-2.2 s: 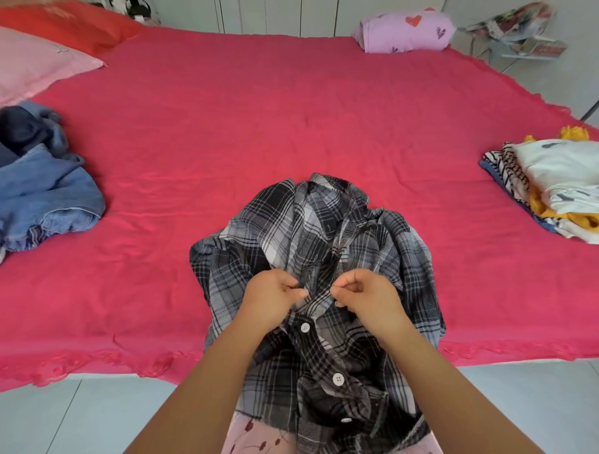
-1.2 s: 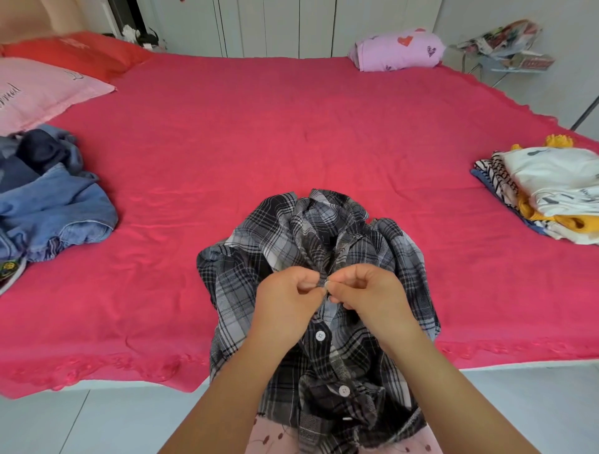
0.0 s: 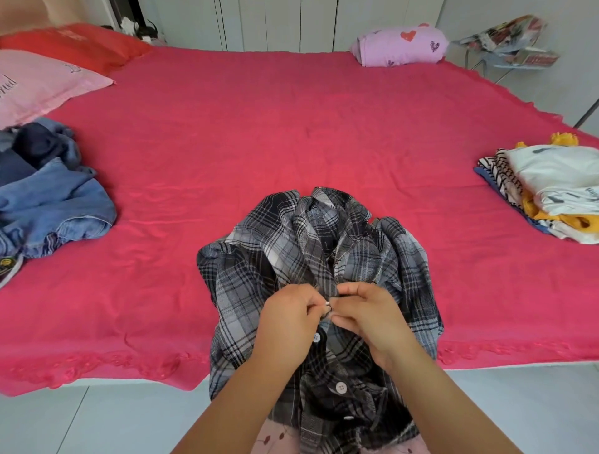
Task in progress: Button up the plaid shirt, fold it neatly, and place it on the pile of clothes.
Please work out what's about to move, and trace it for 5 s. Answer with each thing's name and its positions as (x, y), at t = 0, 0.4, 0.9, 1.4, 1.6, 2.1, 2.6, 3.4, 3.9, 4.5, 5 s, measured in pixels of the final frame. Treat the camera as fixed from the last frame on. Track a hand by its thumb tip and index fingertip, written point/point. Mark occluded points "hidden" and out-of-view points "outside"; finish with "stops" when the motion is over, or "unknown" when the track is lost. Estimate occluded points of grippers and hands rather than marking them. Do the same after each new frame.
black and gray plaid shirt: (323, 323) (320, 323) (320, 312) (322, 305) (322, 304) (320, 302) (318, 303) (322, 310) (322, 318) (322, 320) (322, 323)
left hand: (327, 296)/(328, 299) (318, 307)/(318, 309) (316, 301)/(307, 303) (327, 276)/(319, 253) (308, 273)/(320, 254) (313, 260)/(303, 254) (295, 252)/(296, 254) (320, 254)/(321, 247) (312, 273)/(325, 273) (319, 285)/(326, 286) (321, 288)/(325, 293)
right hand: (329, 300)/(332, 289) (320, 303)/(318, 282) (325, 264)/(339, 273) (335, 268)/(342, 277) (338, 269)/(345, 276) (346, 254)/(357, 253) (338, 253)/(340, 250) (326, 259)/(330, 255) (322, 281)/(325, 277) (320, 279)/(321, 287) (328, 295)/(331, 282)

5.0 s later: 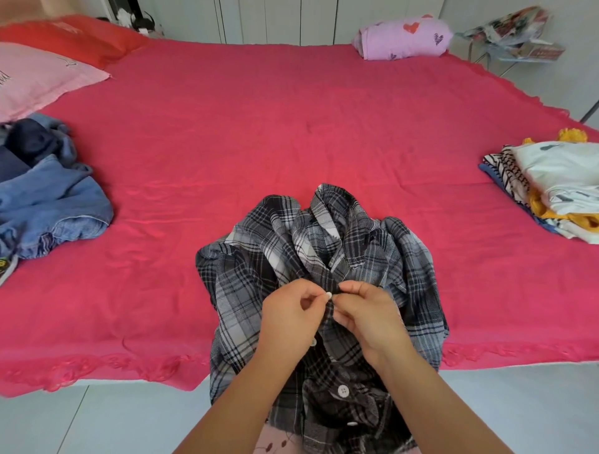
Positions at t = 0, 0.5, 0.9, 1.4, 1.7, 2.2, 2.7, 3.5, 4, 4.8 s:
black and gray plaid shirt: (325, 328) (323, 321) (324, 321) (324, 319) (322, 317) (329, 316) (323, 313) (321, 317) stops
left hand: (324, 292)/(328, 297) (315, 295)/(319, 297) (317, 288)/(319, 291) (314, 296)/(318, 298) (314, 262)/(310, 267) (334, 264)/(322, 267) (303, 235)/(302, 244) (319, 254)/(316, 242) stops
right hand: (331, 299)/(334, 285) (339, 269)/(344, 266) (320, 266)/(335, 262) (337, 279)/(344, 260) (342, 263)/(349, 257) (353, 271)/(357, 266) (348, 254)/(353, 256) (322, 253)/(326, 249) (323, 258)/(333, 247) (325, 252)/(326, 254)

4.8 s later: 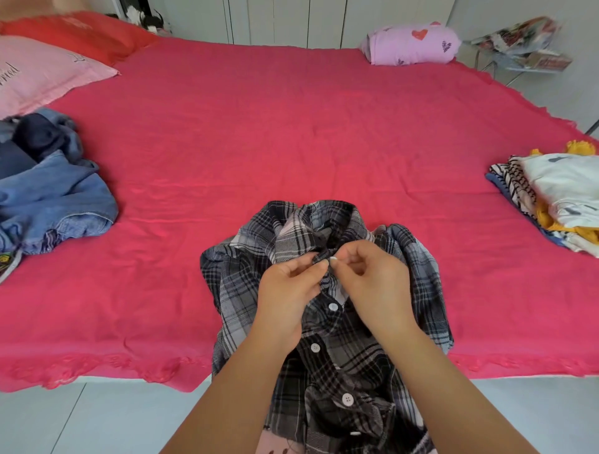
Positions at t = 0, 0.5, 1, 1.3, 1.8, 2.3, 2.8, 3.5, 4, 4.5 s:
black and gray plaid shirt: (327, 328) (328, 330) (329, 325) (330, 325) (329, 327) (327, 323) (333, 308) (351, 314) (382, 247) (486, 89)
left hand: (328, 261)/(321, 251) (325, 266)/(336, 254) (332, 260)/(338, 259) (338, 259)/(345, 259) (331, 265)/(330, 264) (277, 243)/(283, 237) (282, 223)/(282, 225) (301, 219)/(294, 210) (253, 68)/(228, 58) unknown
right hand: (332, 259)/(334, 261) (341, 262)/(338, 262) (342, 260)/(337, 258) (342, 251)/(339, 254) (338, 268)/(340, 246) (398, 257)/(396, 239) (411, 207)/(404, 202) (486, 224)/(481, 223) (580, 92)/(580, 88) unknown

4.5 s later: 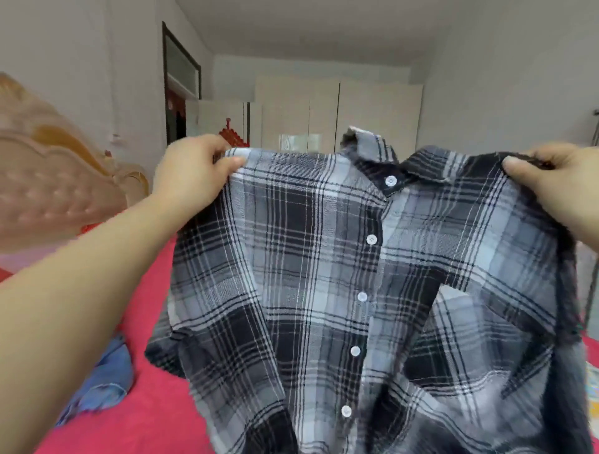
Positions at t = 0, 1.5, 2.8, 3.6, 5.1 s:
black and gray plaid shirt: (365, 323) (394, 194) (330, 323) (324, 381) (303, 365)
left hand: (242, 149)/(225, 155) outside (278, 238)/(289, 235) (311, 350)/(310, 336) (198, 282)/(203, 280)
right hand: (499, 157)/(501, 169) outside (381, 239)/(387, 241) (336, 344)/(337, 330) (267, 381)/(265, 364)

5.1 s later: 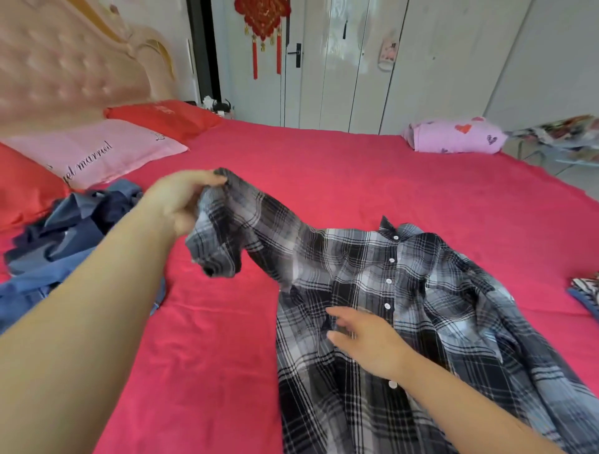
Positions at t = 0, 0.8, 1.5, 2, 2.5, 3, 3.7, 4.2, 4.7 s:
black and gray plaid shirt: (388, 323) (402, 344) (402, 336) (401, 356) (425, 391) (439, 414) (439, 432) (425, 412) (407, 377)
left hand: (225, 184)/(232, 182) (388, 322)/(393, 305) (314, 263)/(319, 258) (309, 301)/(293, 294) outside/(347, 389) (272, 446)/(274, 426) (190, 444)/(201, 419) outside/(219, 414) (326, 355)/(332, 312)
right hand: (327, 328)/(323, 301) (452, 310)/(438, 313) (436, 339)/(438, 340) (446, 339)/(446, 319) outside/(361, 434) outside/(373, 445) outside outside (455, 410)/(435, 364)

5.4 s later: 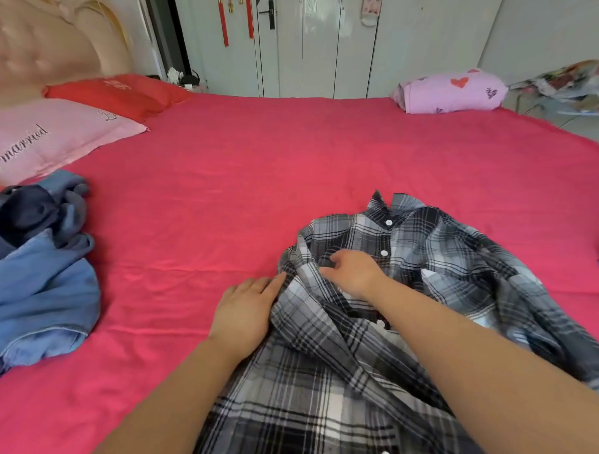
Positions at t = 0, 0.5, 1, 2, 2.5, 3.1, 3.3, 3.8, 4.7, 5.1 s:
black and gray plaid shirt: (388, 351) (363, 330) (385, 345) (403, 377) (456, 434) (382, 406) (382, 409) (382, 404) (374, 414) (387, 441)
left hand: (267, 299)/(283, 267) (211, 293)/(215, 251) (293, 321)/(285, 290) (462, 413)/(439, 355) (502, 373)/(474, 345) (374, 453)/(343, 392) (349, 411)/(363, 419) (277, 343)/(288, 349) outside/(356, 394) outside/(289, 444)
right hand: (319, 268)/(331, 266) (303, 225)/(302, 227) (342, 320)/(336, 293) outside outside (491, 426)/(465, 397) (469, 407)/(459, 387) (462, 372)/(475, 376) outside/(488, 413) outside

